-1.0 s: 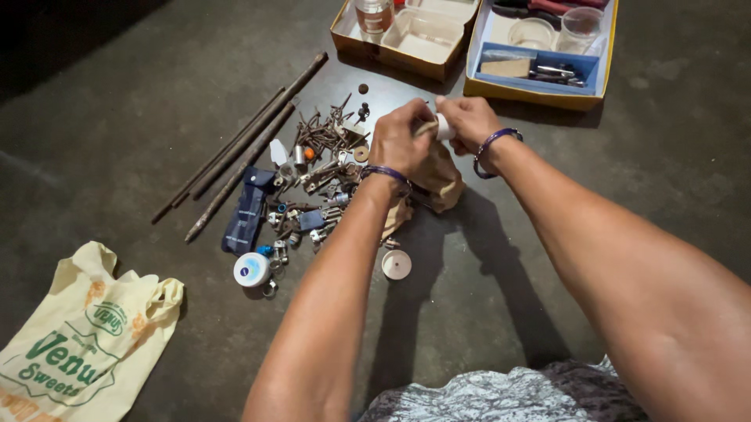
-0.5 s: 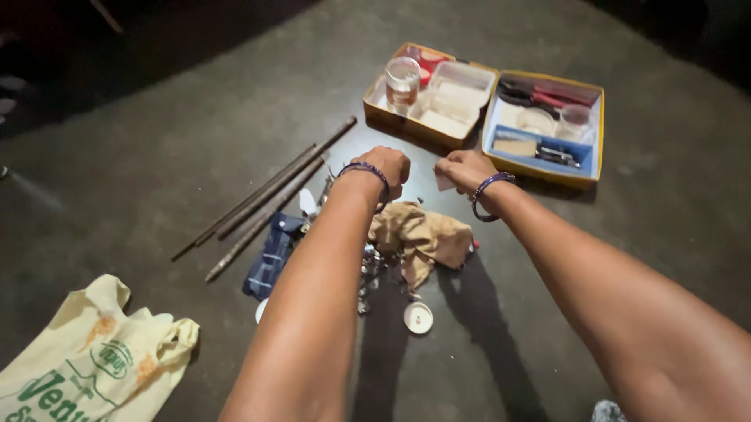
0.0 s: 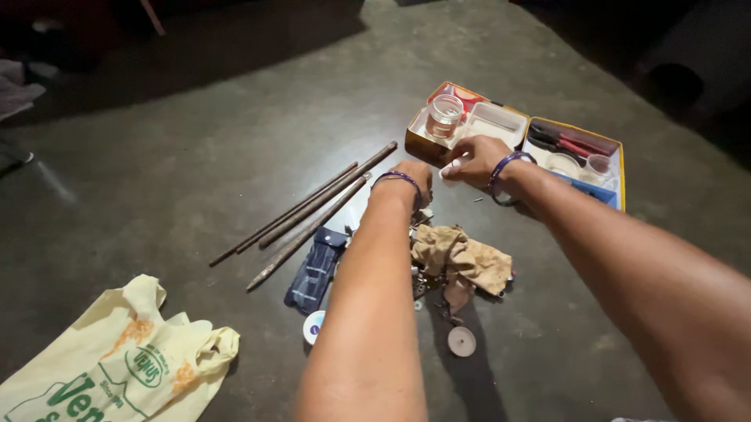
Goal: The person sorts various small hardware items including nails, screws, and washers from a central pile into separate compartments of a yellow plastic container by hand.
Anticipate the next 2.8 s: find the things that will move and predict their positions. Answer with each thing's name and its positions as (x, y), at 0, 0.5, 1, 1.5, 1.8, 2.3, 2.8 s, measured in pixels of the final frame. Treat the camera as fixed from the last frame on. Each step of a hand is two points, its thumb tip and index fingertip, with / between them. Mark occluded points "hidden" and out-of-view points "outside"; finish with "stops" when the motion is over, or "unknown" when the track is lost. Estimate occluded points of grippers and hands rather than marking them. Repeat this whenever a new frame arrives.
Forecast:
small white plastic fitting: (449, 170) (443, 161) (433, 150) (440, 133) (448, 102) (437, 99) (429, 115)
left hand: (422, 201)/(425, 188) (428, 177)/(429, 163) (405, 182)/(409, 160) (404, 163)/(409, 148) (409, 132)/(415, 120) (423, 121)/(431, 103) (421, 123)/(430, 104)
right hand: (446, 177)/(452, 163) (441, 161)/(442, 146) (433, 156)/(430, 139) (441, 137)/(441, 124) (444, 107)/(454, 96) (440, 106)/(443, 91) (435, 116)/(433, 110)

